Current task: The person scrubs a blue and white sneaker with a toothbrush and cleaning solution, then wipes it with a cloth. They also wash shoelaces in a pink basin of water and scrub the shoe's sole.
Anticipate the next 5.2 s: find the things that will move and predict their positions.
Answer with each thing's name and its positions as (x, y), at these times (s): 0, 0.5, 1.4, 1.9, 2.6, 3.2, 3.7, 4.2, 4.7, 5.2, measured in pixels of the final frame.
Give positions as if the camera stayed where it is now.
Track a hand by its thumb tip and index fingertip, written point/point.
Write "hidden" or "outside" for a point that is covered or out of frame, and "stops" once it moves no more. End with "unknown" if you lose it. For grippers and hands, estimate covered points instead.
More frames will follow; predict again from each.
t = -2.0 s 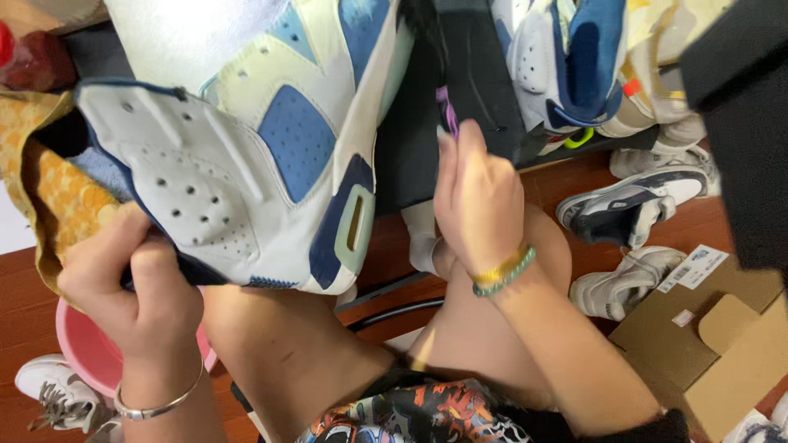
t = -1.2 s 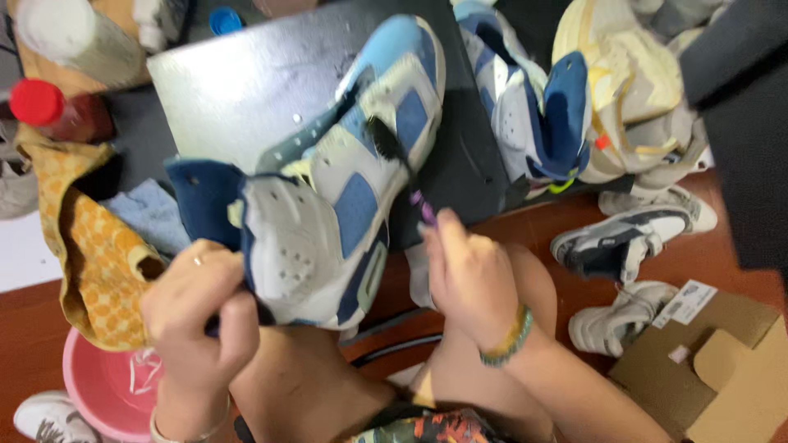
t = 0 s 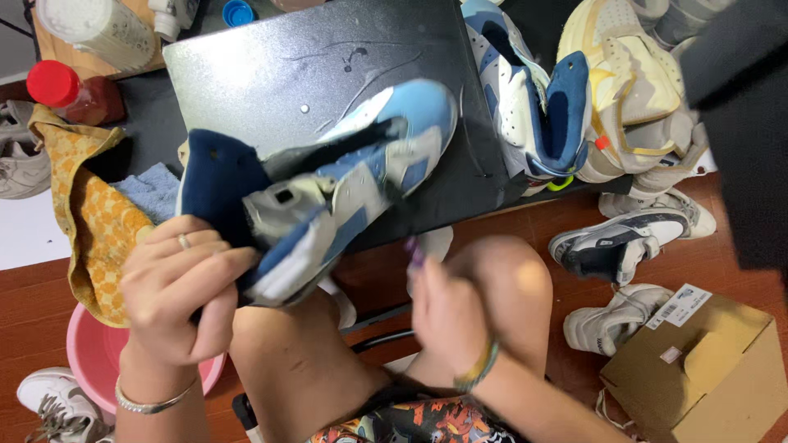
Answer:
blue and white high-top sneaker: (323, 191) (323, 197) (342, 216) stops
purple and black toothbrush: (410, 240) (429, 219) (436, 116) (440, 57) (400, 70) stops
orange patterned towel: (92, 221) (92, 221) (92, 221) (132, 229) (70, 260) (140, 233) (131, 229) stops
cream cloth: (183, 150) (183, 150) (183, 150) (183, 150) (183, 150) (183, 150) (180, 143) outside (219, 237) (640, 269)
left hand: (238, 281)/(248, 255) (262, 315)/(269, 286) (125, 249)/(31, 238) (104, 244)/(77, 247) outside (164, 197)/(147, 165) (190, 152)/(182, 150) outside/(67, 201) unknown
right hand: (415, 273)/(420, 273) (425, 253)/(423, 249) (549, 142)/(554, 137) (487, 92)/(495, 69) (462, 90)/(470, 67) (514, 113)/(514, 93) (489, 155)/(490, 147) (181, 343)/(167, 196) (766, 91)/(699, 28) outside

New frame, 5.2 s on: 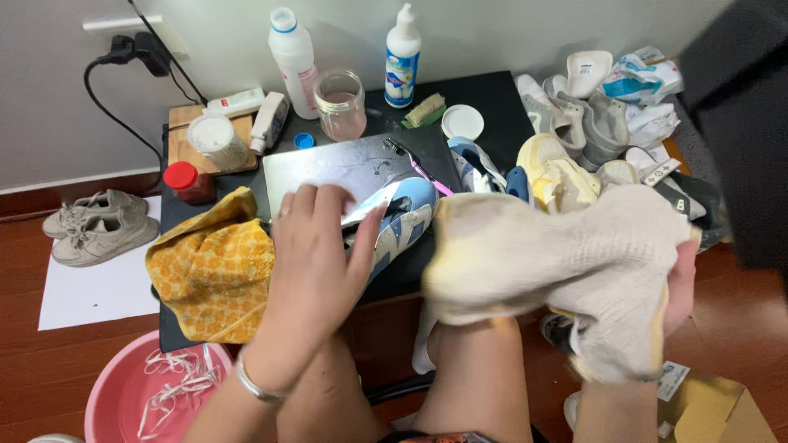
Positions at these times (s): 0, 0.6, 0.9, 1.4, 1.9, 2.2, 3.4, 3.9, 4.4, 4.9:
blue and white high-top sneaker: (388, 224) (363, 240) (366, 232) (359, 227) (359, 226) (362, 222) (365, 224) (363, 219) (361, 232) (366, 251)
cream cloth: (566, 271) (481, 214) (435, 165) (427, 164) (427, 230) (414, 300) (441, 191) (410, 158) (414, 158) (438, 181)
left hand: (381, 218)/(354, 211) (368, 270)/(341, 275) (349, 311)/(323, 259) (310, 281)/(308, 284) (313, 285)/(305, 287) (318, 287)/(306, 267) (374, 302)/(327, 230) (376, 290)/(329, 214) (367, 278)/(327, 219) (318, 257)/(329, 227)
right hand: (695, 244)/(640, 199) (505, 209)/(486, 191) (427, 198)/(422, 181) (415, 227)/(415, 212) (397, 311)/(393, 294) (452, 359)/(428, 332) (484, 212)/(468, 192) (435, 194)/(418, 180) (437, 188)/(424, 175) (462, 216)/(454, 200)

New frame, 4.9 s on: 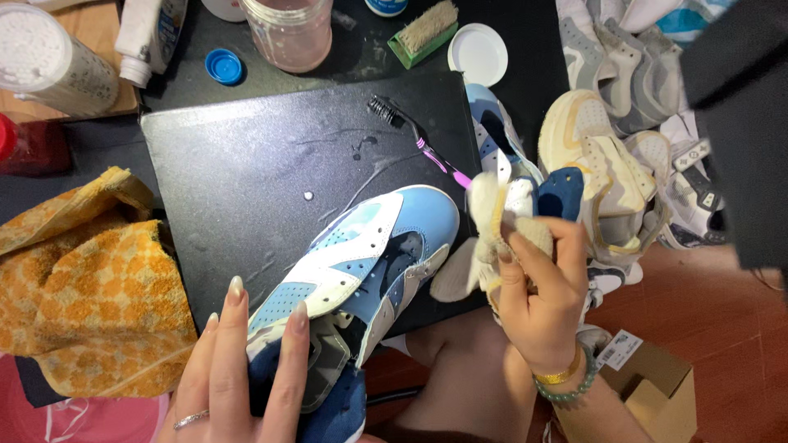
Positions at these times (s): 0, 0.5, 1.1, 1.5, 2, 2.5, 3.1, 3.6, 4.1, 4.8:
blue and white high-top sneaker: (351, 295) (357, 286) (409, 242) stops
cream cloth: (492, 234) (483, 223) (569, 292) outside (114, 400) (145, 352) (184, 356) (171, 341) (133, 359) (139, 335)
left hand: (281, 347)/(298, 305) (376, 425)/(294, 303) outside outside (106, 422)/(99, 406) (164, 364)/(147, 349) (181, 358)/(185, 351) (178, 358)/(168, 360) (111, 371)/(108, 373) (141, 365)/(138, 356)
right hand: (501, 259)/(495, 236) (496, 243)/(487, 224) (585, 317)/(579, 293) outside (95, 378)/(95, 365) (182, 358)/(177, 347) (175, 335)/(174, 328) (195, 361)/(173, 338) (154, 381)/(140, 331) (139, 315)/(134, 312)

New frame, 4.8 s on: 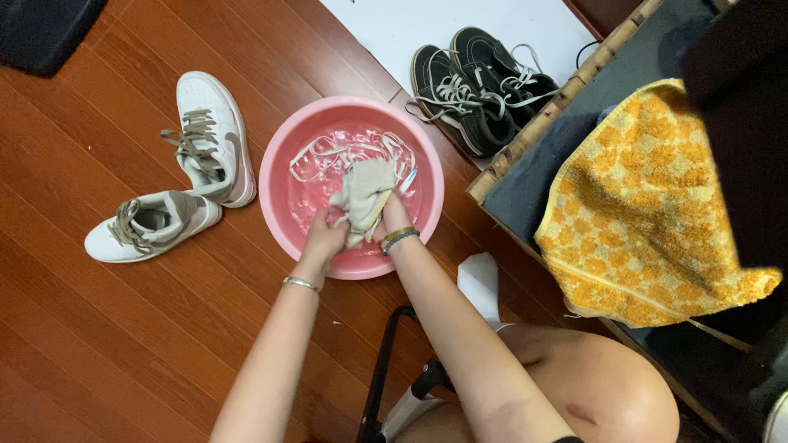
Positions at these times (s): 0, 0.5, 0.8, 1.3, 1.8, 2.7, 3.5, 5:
blue and white high-top sneaker: (779, 418) (779, 418) (779, 418) (779, 418) (779, 418) (779, 418) (779, 418) (727, 371)
cream cloth: (366, 194) (352, 206) (362, 202) (374, 209) (341, 201) (358, 200) hidden outside
left hand: (352, 220)/(345, 206) (341, 176)/(348, 184) (366, 202)/(344, 166) (375, 218)/(364, 180) (330, 188)/(342, 181) (350, 187)/(359, 202) unknown
right hand: (384, 180)/(374, 171) (367, 192)/(353, 181) (371, 186)/(353, 186) (379, 191)/(366, 193) (348, 207)/(340, 176) (361, 191)/(344, 191) unknown

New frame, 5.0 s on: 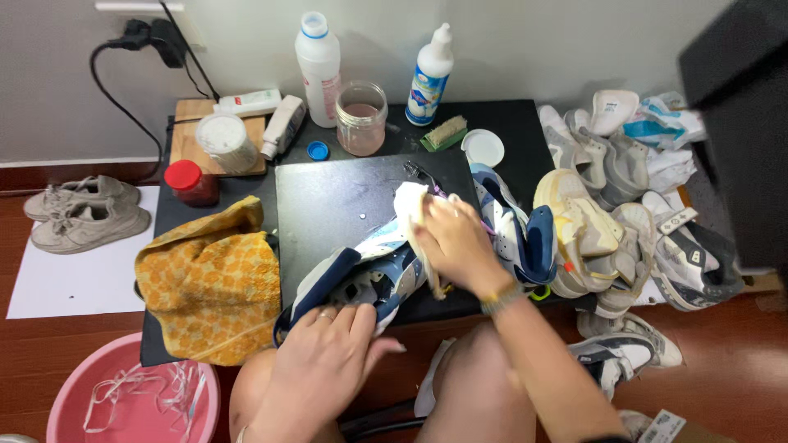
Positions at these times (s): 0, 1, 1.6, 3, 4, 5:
blue and white high-top sneaker: (369, 277) (376, 271) (365, 269) (362, 234) (336, 259) (308, 244)
cream cloth: (416, 221) (426, 179) (429, 260) (337, 309) (385, 179) (437, 231)
left hand: (396, 340)/(362, 332) (384, 311)/(357, 317) (384, 308)/(356, 312) (281, 232)/(302, 221) (308, 244)/(309, 240) (265, 244)/(272, 241)
right hand: (420, 230)/(425, 220) (455, 167)/(444, 167) (412, 286)/(414, 269) (367, 332)/(349, 307) (393, 179)/(395, 151) (472, 213)/(456, 196)

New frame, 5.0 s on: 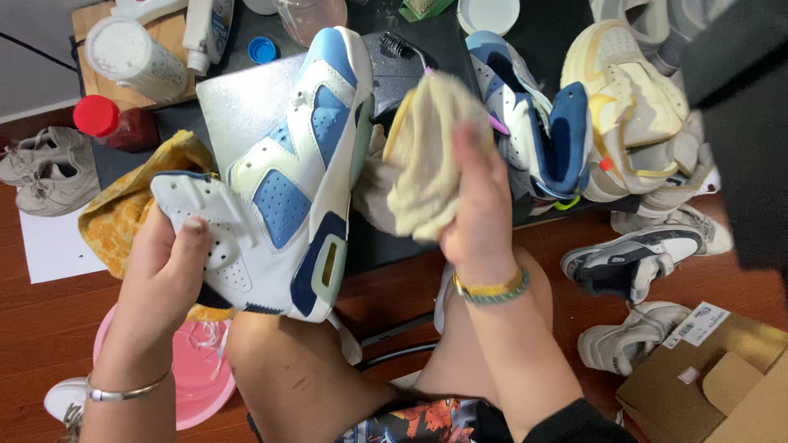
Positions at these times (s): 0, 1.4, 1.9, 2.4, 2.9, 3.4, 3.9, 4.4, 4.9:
blue and white high-top sneaker: (283, 185) (320, 218) (320, 225) (285, 253) (292, 229) (279, 215) (268, 220) (245, 213) (259, 219)
cream cloth: (421, 160) (725, 299) (524, 201) (304, 200) (370, 222) (316, 215) (347, 122) (323, 219) (336, 147)
left hand: (198, 216)/(213, 206) (214, 181)/(250, 175) (323, 152)/(286, 154) (189, 172)/(221, 179) (237, 173)/(225, 192) (182, 169)/(200, 184) (195, 173)/(197, 172) (166, 182)/(173, 158) (176, 197)/(188, 178)
right hand: (468, 128)/(445, 101) outside/(772, 187) (606, 199)/(561, 127) (305, 239)/(263, 232) (410, 241)/(379, 214) (335, 244)/(292, 250) (371, 111)/(361, 71) (342, 280)/(291, 279) (361, 169)/(340, 136)

